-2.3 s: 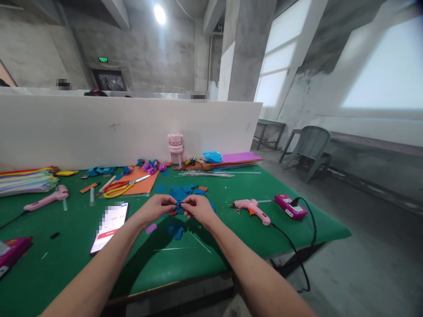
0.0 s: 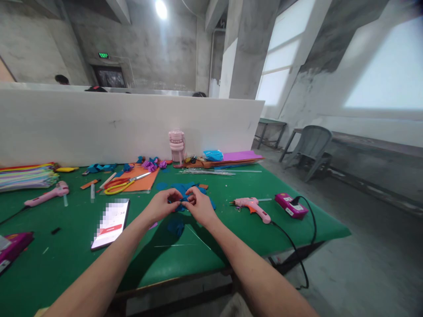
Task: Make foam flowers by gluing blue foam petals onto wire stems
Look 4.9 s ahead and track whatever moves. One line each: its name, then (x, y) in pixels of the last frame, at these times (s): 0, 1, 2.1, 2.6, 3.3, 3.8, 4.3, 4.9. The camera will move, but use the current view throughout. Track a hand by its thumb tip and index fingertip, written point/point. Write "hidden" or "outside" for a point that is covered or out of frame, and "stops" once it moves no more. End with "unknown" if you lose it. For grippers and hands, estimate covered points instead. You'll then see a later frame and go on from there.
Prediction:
blue foam petal: hidden hidden (181, 198) (188, 193) (189, 192) (188, 204) (190, 201) (186, 197)
left hand: (183, 204)/(184, 202) (155, 188)/(155, 186) (181, 197)/(180, 198) (187, 192)/(183, 196) (182, 192)/(179, 189) (185, 196)/(184, 196) (186, 194)/(186, 195) (188, 201)/(183, 200)
right hand: (183, 203)/(185, 196) (202, 195)/(204, 193) (184, 194)/(183, 192) (189, 195)/(190, 192) (195, 191)/(195, 188) (188, 190)/(189, 195) (191, 194)/(192, 194) (190, 189)/(187, 193)

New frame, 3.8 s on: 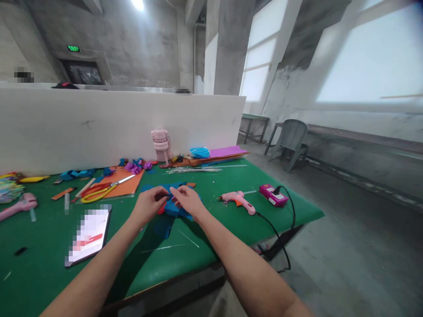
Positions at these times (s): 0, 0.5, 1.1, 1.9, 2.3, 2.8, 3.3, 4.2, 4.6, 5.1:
red foam petal: (162, 209) (162, 209) (162, 209) (155, 196) (171, 205) (175, 209) (196, 198) (194, 213) stops
left hand: (169, 197)/(169, 197) (170, 195)/(171, 196) (172, 203)/(167, 201) (151, 204)/(151, 204) (168, 204)/(166, 204) (171, 203)/(168, 201) (145, 211)/(146, 212) (189, 188)/(190, 188) (191, 181)/(188, 184) (177, 178)/(178, 182)
right hand: (172, 190)/(174, 196) (176, 195)/(177, 194) (174, 189)/(172, 194) (182, 192)/(181, 188) (169, 200)/(173, 200) (169, 197)/(169, 200) (200, 195)/(197, 195) (206, 178)/(202, 178) (198, 180)/(198, 178) (197, 183)/(195, 186)

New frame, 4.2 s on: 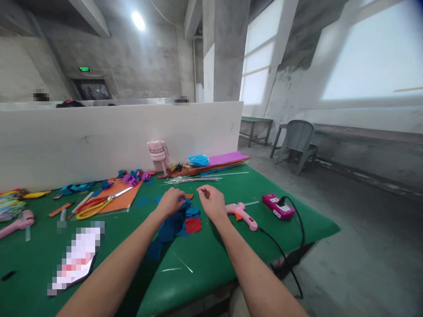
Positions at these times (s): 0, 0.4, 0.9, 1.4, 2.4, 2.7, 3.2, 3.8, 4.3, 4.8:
left hand: (185, 201)/(187, 201) (186, 194)/(183, 198) (170, 192)/(172, 196) (162, 203)/(169, 200) (169, 211)/(171, 215) (167, 210)/(165, 217) (170, 214)/(167, 219) (168, 214)/(165, 220) (170, 218)/(166, 222) (170, 221)/(167, 225)
right hand: (201, 192)/(197, 191) (193, 194)/(194, 191) (192, 196)/(190, 199) (197, 193)/(195, 188) (172, 207)/(174, 208) (173, 206)/(175, 206) (165, 211)/(167, 212) (166, 211)/(173, 216) stops

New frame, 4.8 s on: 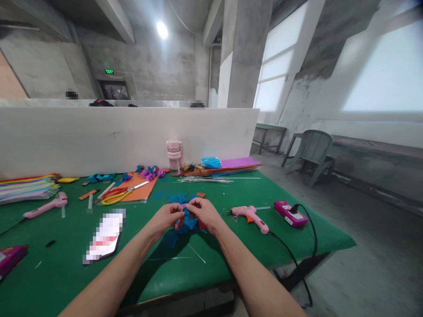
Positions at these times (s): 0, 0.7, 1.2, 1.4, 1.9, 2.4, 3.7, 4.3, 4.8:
blue foam petal: (186, 211) (193, 216) (197, 215) (195, 218) (186, 286) hidden hidden hidden hidden
left hand: (189, 213)/(185, 216) (165, 204)/(165, 203) (171, 201)/(172, 203) (169, 203)/(169, 205) (164, 205)/(165, 207) (166, 212)/(179, 209) (166, 232)/(178, 239) (172, 216)/(183, 214) (146, 232)/(153, 238)
right hand: (185, 204)/(189, 207) (195, 216)/(195, 217) (200, 211)/(199, 213) (197, 216)/(198, 217) (186, 275)/(182, 277) (169, 287)/(165, 285) (195, 226)/(196, 231) (193, 212)/(191, 210) (200, 224)/(207, 230)

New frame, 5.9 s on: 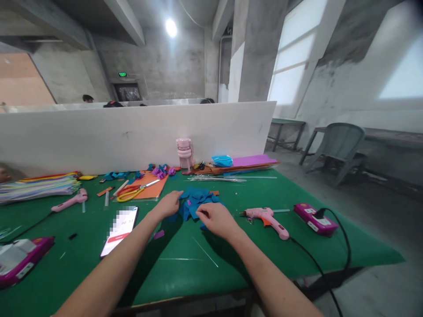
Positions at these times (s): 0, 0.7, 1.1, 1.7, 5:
right hand: (198, 213)/(198, 218) (191, 221)/(191, 225) (195, 220)/(196, 225) (195, 219)/(195, 224) (191, 239)/(195, 245)

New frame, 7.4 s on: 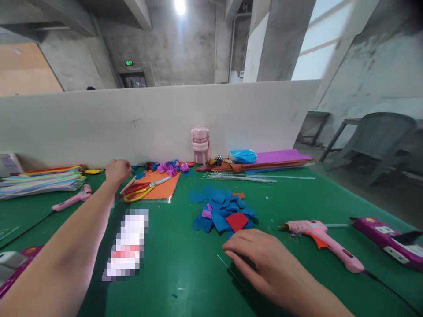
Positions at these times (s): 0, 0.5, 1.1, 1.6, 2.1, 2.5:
left hand: (130, 168)/(129, 168) (143, 178)/(142, 176) (183, 174)/(186, 172) (197, 184)/(196, 185) (232, 268)/(229, 265) (245, 314)/(242, 312)
right hand: (232, 253)/(225, 258) (238, 261)/(234, 269) (234, 278)/(234, 284) (247, 252)/(244, 257) (247, 221)/(241, 226) (223, 234)/(216, 232)

